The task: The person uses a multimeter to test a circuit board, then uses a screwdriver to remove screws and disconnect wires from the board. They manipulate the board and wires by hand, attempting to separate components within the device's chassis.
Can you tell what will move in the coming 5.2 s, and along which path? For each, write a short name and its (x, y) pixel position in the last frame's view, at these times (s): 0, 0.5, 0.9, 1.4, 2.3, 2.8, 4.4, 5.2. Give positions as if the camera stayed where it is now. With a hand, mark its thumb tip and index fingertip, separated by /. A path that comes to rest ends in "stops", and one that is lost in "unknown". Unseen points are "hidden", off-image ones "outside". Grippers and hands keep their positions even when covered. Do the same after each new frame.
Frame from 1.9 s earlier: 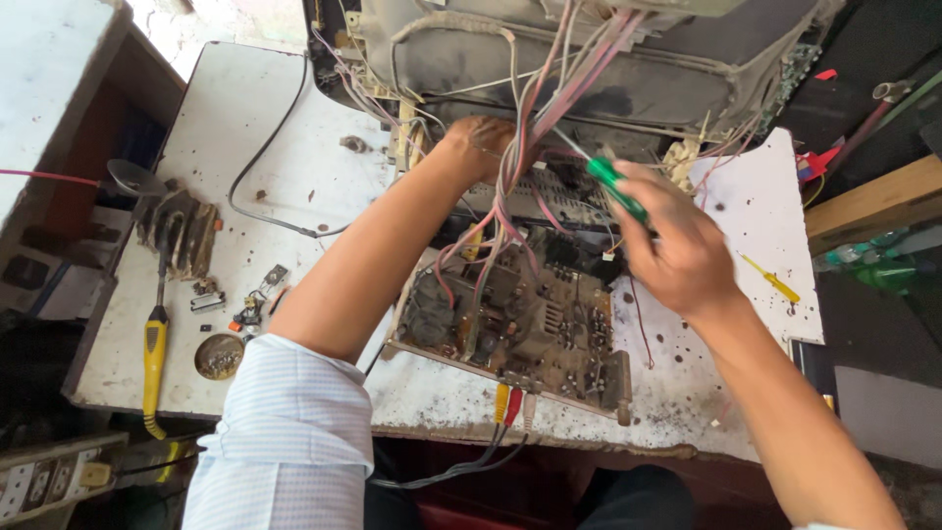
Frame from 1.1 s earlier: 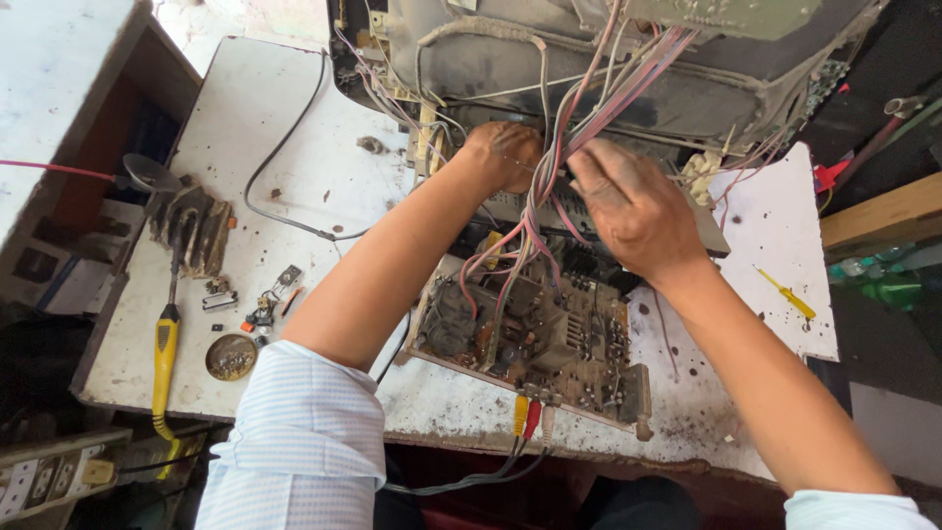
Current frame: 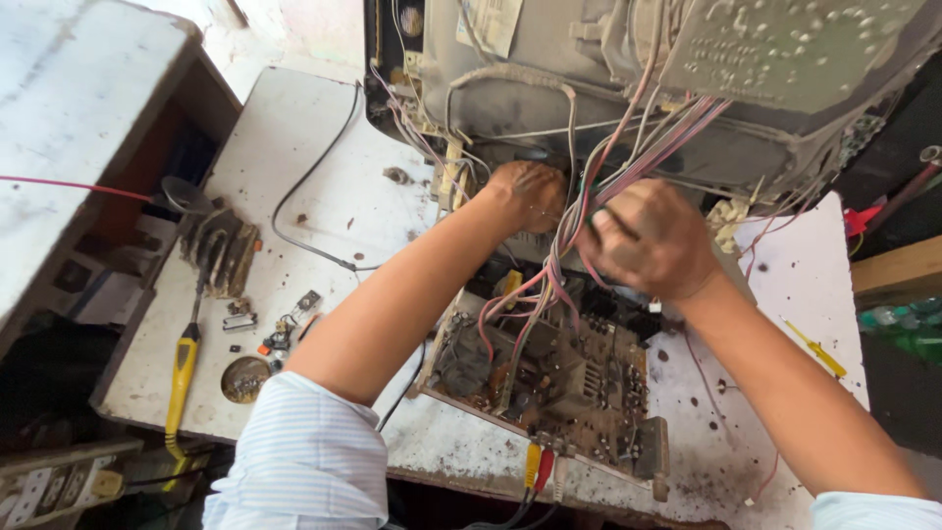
green-handled screwdriver: (598, 211) (591, 224) (596, 230) (586, 244) hidden hidden hidden (813, 329)
left hand: (552, 212)/(544, 212) (558, 210)/(546, 206) (558, 215)/(548, 209) (561, 202)/(551, 199) (553, 209)/(553, 199) (553, 213)/(557, 196) (517, 211)/(524, 198) (478, 474)/(425, 351)
right hand: (584, 227)/(604, 230) (577, 238)/(593, 236) (574, 243)/(591, 238) (579, 255)/(599, 256) (594, 241)/(578, 214) (586, 239)/(580, 207) unknown

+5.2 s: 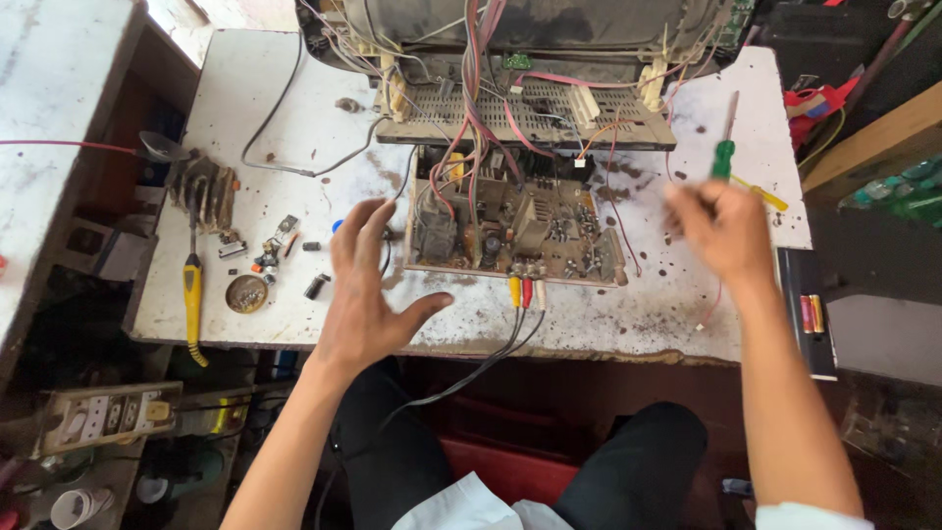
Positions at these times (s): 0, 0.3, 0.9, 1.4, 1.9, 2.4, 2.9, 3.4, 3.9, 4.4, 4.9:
dusty main circuit board: (515, 224) (532, 222) (564, 245) (575, 250) (550, 283) (515, 317) (508, 335) (506, 337) (512, 311) (538, 274) (546, 256)
pink ribbon cable: (567, 79) (567, 79) (567, 79) (567, 79) (567, 79) (567, 79) (518, 168) (570, 197) (577, 201) (650, 160) (636, 172)
left hand: (449, 305)/(388, 208) (474, 285)/(455, 183) (497, 303)/(474, 217) (489, 305)/(479, 212) (464, 341)/(451, 224) (458, 382)/(451, 270) (448, 406)/(442, 283) (452, 408)/(445, 291) (465, 409)/(456, 318) (494, 361)/(476, 291) (496, 341)/(478, 274)
right hand: (680, 195)/(681, 202) (640, 256)/(627, 227) (696, 262)/(684, 252) (711, 286)/(721, 259) (660, 328)/(679, 298) (693, 392)/(670, 321) (526, 197)/(532, 199) (580, 218)/(589, 227) (582, 214)/(603, 203) (637, 174)/(645, 161) (627, 182)/(633, 173)

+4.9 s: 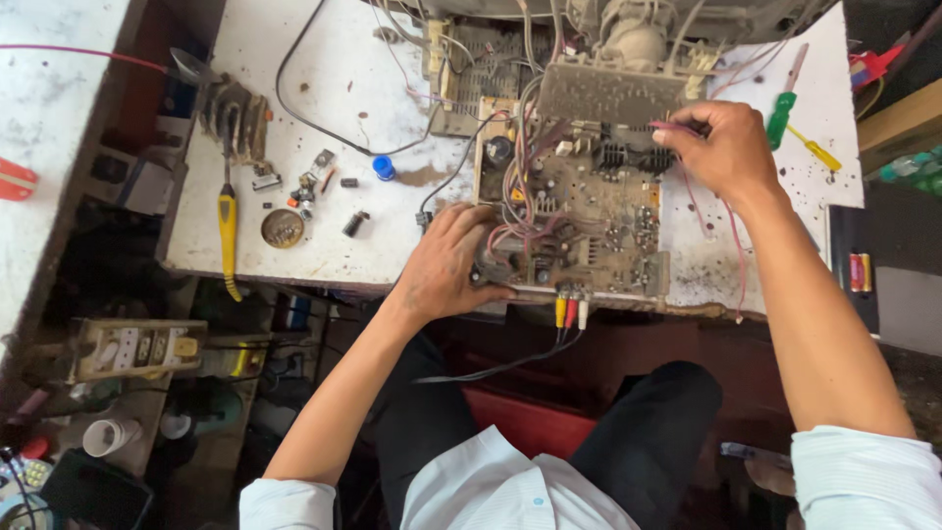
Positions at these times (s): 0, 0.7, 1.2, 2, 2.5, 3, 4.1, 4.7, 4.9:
dusty main circuit board: (571, 213) (567, 216) (573, 218) (569, 220) (559, 218) (560, 211) (554, 206) stops
pink ribbon cable: (674, 128) (709, 126) hidden hidden (574, 30) stops
thin grey wire with white connector: hidden hidden (650, 160) (670, 184) (605, 154) hidden hidden hidden hidden
right hand: (661, 138)/(668, 129) (720, 127)/(711, 98) (657, 199)/(641, 177) (688, 184)/(668, 173) (623, 147)/(615, 128) (632, 158)/(616, 155) (605, 140)/(594, 132) (600, 153)/(586, 144) (606, 155)/(592, 146)

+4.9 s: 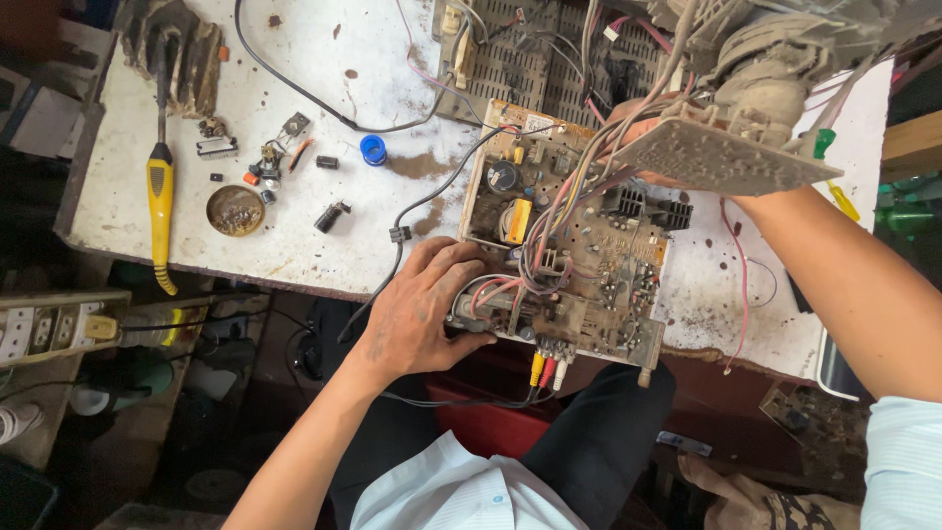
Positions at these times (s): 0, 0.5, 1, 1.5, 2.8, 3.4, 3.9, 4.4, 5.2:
dusty main circuit board: (565, 241) (563, 243) (566, 253) (571, 269) stops
thin grey wire with white connector: hidden hidden hidden (684, 189) (629, 198) (637, 186) (628, 189) (613, 195) (628, 194)
right hand: (626, 172)/(610, 157) (638, 142)/(622, 140) (682, 163)/(688, 141) (713, 201)/(717, 195) (642, 242)/(644, 236) (641, 242)/(645, 239) (640, 233)/(644, 227) (637, 236)/(644, 249) (640, 118)/(629, 103)

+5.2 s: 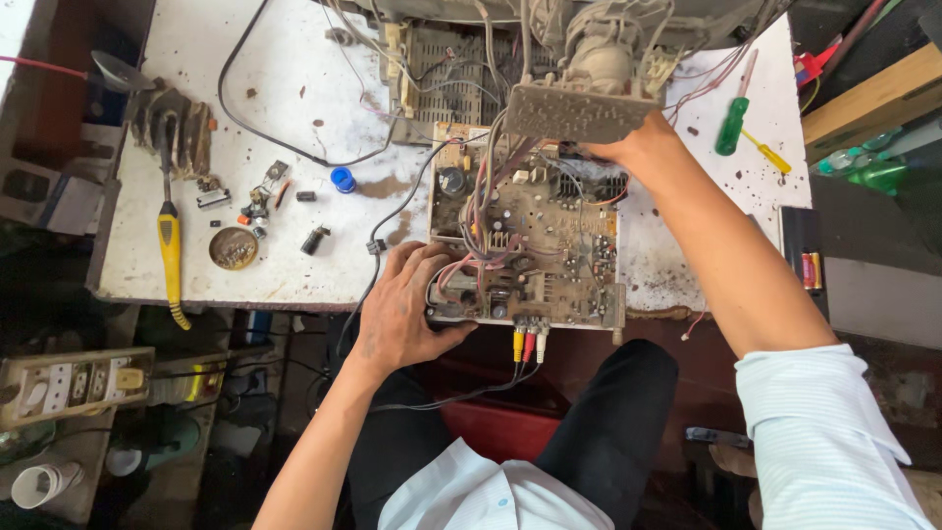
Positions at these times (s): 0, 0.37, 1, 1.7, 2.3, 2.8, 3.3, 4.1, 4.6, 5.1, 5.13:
pink ribbon cable: hidden hidden hidden hidden hidden (523, 73) (520, 78) (516, 90) stops
thin pink wire pair: (704, 85) (704, 85) (704, 85) (704, 85) (720, 126) (706, 135) (697, 135) (681, 142) stops
right hand: (575, 116)/(565, 106) (584, 124)/(578, 117) (582, 109)/(582, 95) (625, 113)/(615, 111) (606, 122)/(611, 103) (571, 144)/(564, 127) (557, 137)/(557, 129) (546, 146)/(548, 133) (543, 145)/(537, 126) (547, 147)/(543, 132) (547, 147)/(543, 133)

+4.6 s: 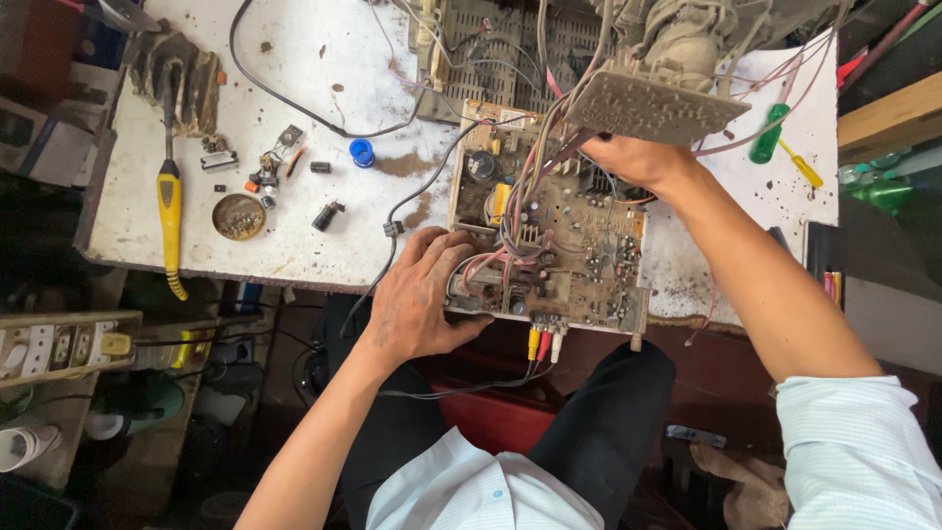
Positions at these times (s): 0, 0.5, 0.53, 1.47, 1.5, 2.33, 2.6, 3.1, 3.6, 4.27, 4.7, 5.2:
pink ribbon cable: (555, 81) (555, 74) (554, 74) (672, 159) stops
thin pink wire pair: (736, 144) (737, 143) (737, 142) (721, 125) (722, 129) (713, 161) (725, 145) (764, 148) (703, 150) (759, 119) stops
right hand: (573, 130)/(570, 108) (577, 132)/(575, 116) (576, 132)/(574, 117) (734, 84)/(730, 72) (736, 89)/(730, 78) (665, 132)/(672, 114) (730, 119)/(729, 105) (844, 112)/(817, 107) (684, 155)/(675, 136) (598, 133)/(596, 106) (594, 136)/(595, 112) (593, 142)/(595, 118)

